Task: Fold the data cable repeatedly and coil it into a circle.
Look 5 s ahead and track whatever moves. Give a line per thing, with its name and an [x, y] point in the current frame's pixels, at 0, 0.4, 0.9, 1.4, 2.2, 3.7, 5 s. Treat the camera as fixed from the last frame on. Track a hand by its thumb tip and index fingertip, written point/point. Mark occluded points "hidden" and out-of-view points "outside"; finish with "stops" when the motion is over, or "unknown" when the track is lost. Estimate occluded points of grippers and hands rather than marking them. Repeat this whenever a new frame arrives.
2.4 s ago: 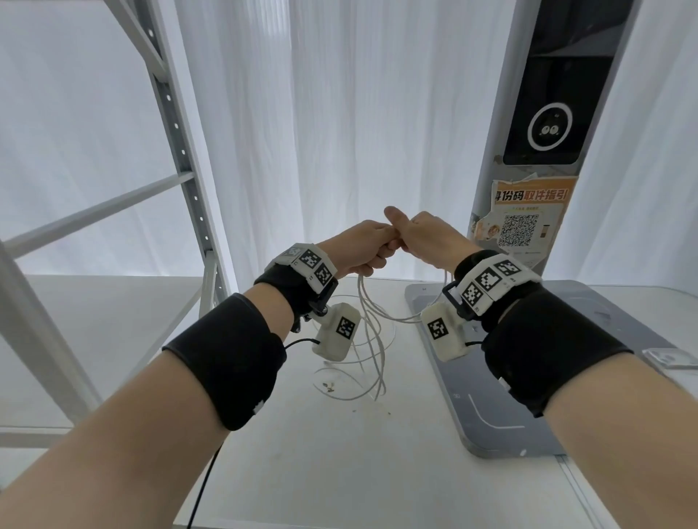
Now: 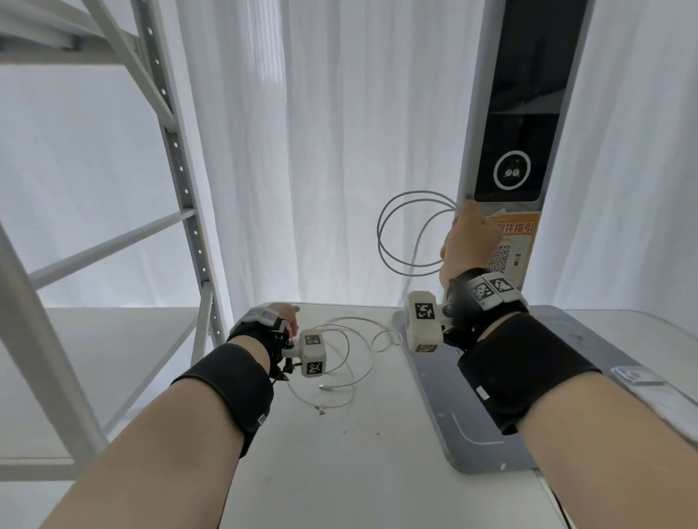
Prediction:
white data cable: [412, 262] [397, 263] [403, 264] [396, 265] [360, 313] [368, 331] [370, 329]
left hand: [294, 325]/[298, 315] [362, 293]/[367, 289] [414, 326]/[400, 322] [395, 340]/[386, 334] [350, 225]/[374, 260] [374, 246]/[361, 264] [368, 251]/[358, 266]
right hand: [463, 213]/[460, 229] [444, 210]/[443, 228] [445, 202]/[447, 224] [438, 206]/[439, 227] [387, 238]/[396, 250] [390, 242]/[398, 266] [395, 239]/[399, 264]

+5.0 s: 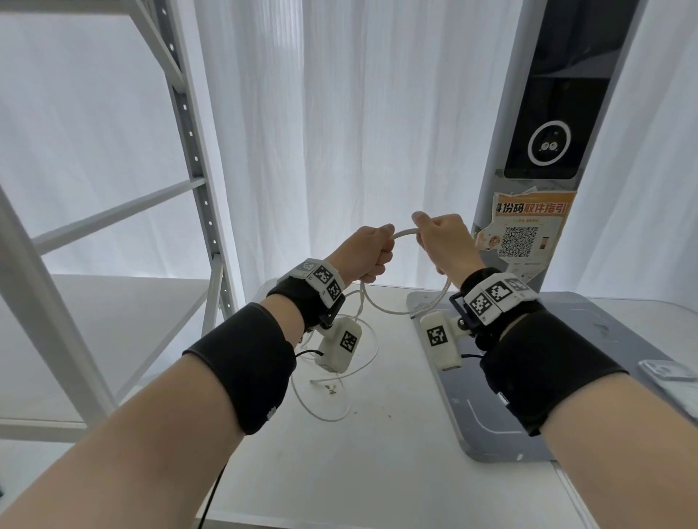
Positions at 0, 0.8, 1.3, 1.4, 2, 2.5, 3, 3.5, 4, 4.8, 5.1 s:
white data cable: [387, 311] [388, 311] [388, 312] [387, 310] [389, 279] [406, 265] [401, 279] [386, 304] [389, 306] [396, 288] [396, 287]
left hand: [388, 227]/[377, 243] [395, 233]/[380, 254] [397, 246]/[399, 268] [398, 253]/[402, 274] [365, 265]/[359, 272] [291, 307]/[297, 305] [317, 294]/[311, 291] [397, 215]/[402, 255] [401, 221]/[380, 248] [359, 207]/[360, 232] [374, 210]/[370, 232]
right hand: [419, 216]/[422, 242] [423, 217]/[424, 251] [410, 231]/[422, 257] [416, 230]/[423, 255] [436, 209]/[440, 244] [474, 193]/[466, 217] [451, 206]/[446, 237] [407, 213]/[421, 246] [414, 209]/[423, 241] [439, 203]/[435, 233] [443, 201]/[443, 229]

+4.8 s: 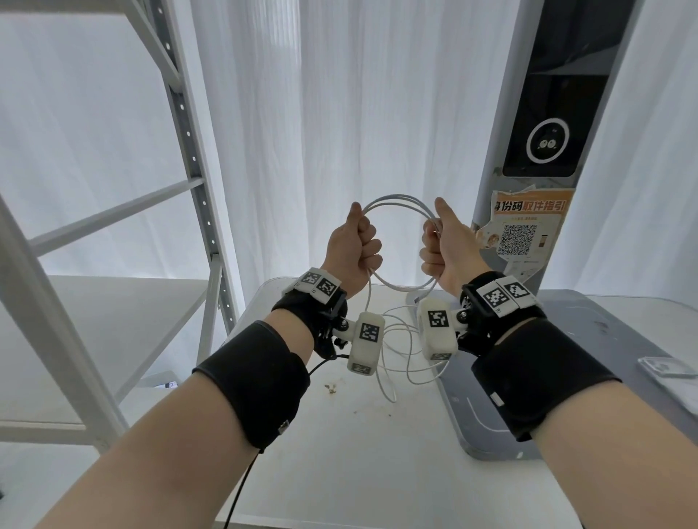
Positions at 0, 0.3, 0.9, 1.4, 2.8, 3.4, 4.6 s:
white data cable: [395, 287] [396, 286] [390, 319] [388, 314] [397, 306] [405, 299] [395, 291]
left hand: [357, 206]/[358, 232] [372, 209]/[369, 231] [396, 232]/[387, 249] [386, 231]/[375, 252] [398, 274]/[393, 294] [408, 288]/[405, 299] [385, 261]/[388, 282]
right hand: [438, 201]/[434, 231] [441, 199]/[442, 228] [412, 215]/[411, 248] [419, 218]/[429, 231] [428, 230]/[429, 254] [436, 220]/[442, 251] [451, 221]/[450, 245]

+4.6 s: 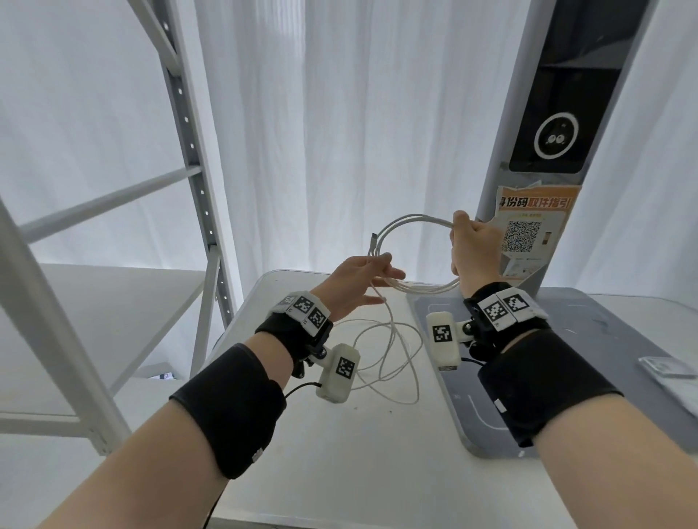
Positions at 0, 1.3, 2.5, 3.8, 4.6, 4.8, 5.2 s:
white data cable: [399, 287] [393, 314] [400, 319] [398, 323] [393, 327] [391, 326] [394, 305]
left hand: [390, 256]/[392, 277] [373, 263]/[386, 283] [387, 233]/[377, 263] [396, 229]/[388, 255] [410, 238]/[401, 268] [411, 233]/[400, 266] [387, 268]/[397, 263]
right hand: [458, 216]/[457, 241] [418, 251]/[418, 268] [421, 227]/[417, 252] [424, 224]/[426, 255] [410, 226]/[416, 264] [409, 226]/[421, 258] [424, 208]/[429, 244]

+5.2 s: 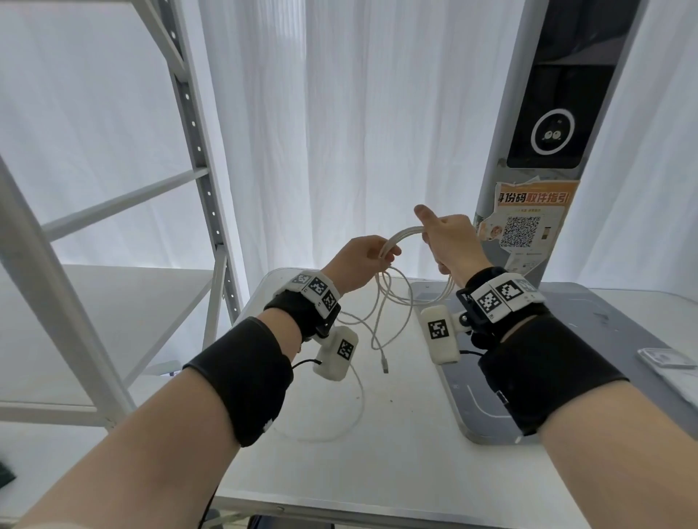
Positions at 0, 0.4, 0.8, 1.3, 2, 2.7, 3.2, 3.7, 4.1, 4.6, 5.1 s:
white data cable: [393, 297] [397, 264] [403, 257] [400, 285] [397, 290] [394, 312] [392, 304] [390, 304] [389, 300] [384, 279] [393, 279]
left hand: [386, 261]/[396, 257] [368, 288]/[371, 285] [370, 271]/[366, 261] [387, 227]/[386, 246] [369, 208]/[361, 231] [389, 222]/[373, 244] [380, 222]/[374, 242] [379, 225]/[362, 248] [392, 240]/[371, 258] [397, 254]/[394, 278] [389, 249]/[393, 261]
right hand: [420, 203]/[426, 237] [461, 186]/[457, 214] [473, 191]/[465, 212] [443, 203]/[447, 224] [439, 217]/[445, 238] [424, 214]/[429, 233] [423, 211]/[425, 239] [422, 210]/[435, 229] [432, 213]/[443, 228] [440, 205]/[446, 223] [452, 212]/[454, 228]

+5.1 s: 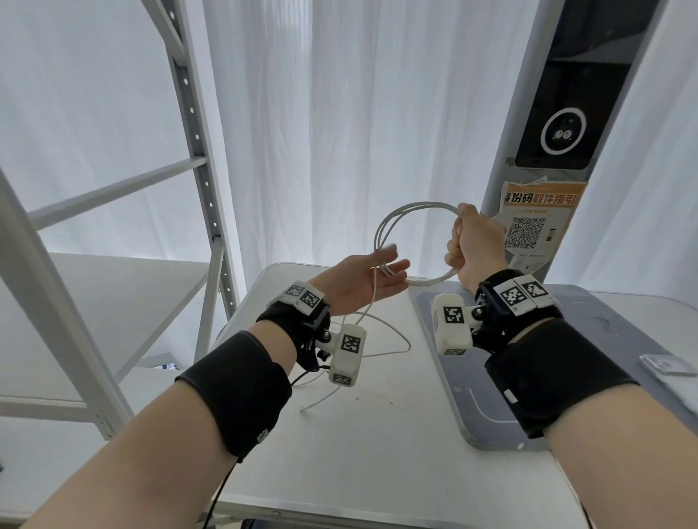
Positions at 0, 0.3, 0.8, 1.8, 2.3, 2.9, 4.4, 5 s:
white data cable: [398, 279] [396, 278] [394, 308] [390, 337] [397, 332] [404, 319] [396, 320] [401, 309]
left hand: [395, 248]/[399, 260] [390, 246]/[394, 262] [385, 248]/[367, 258] [385, 217]/[397, 273] [392, 243]/[382, 265] [401, 232]/[392, 255] [402, 226]/[397, 257] [396, 224]/[389, 242]
right hand: [462, 211]/[463, 228] [457, 220]/[461, 235] [424, 214]/[420, 239] [388, 236]/[406, 273] [409, 234]/[426, 264] [441, 221]/[443, 253] [425, 225]/[435, 260] [450, 217]/[458, 239]

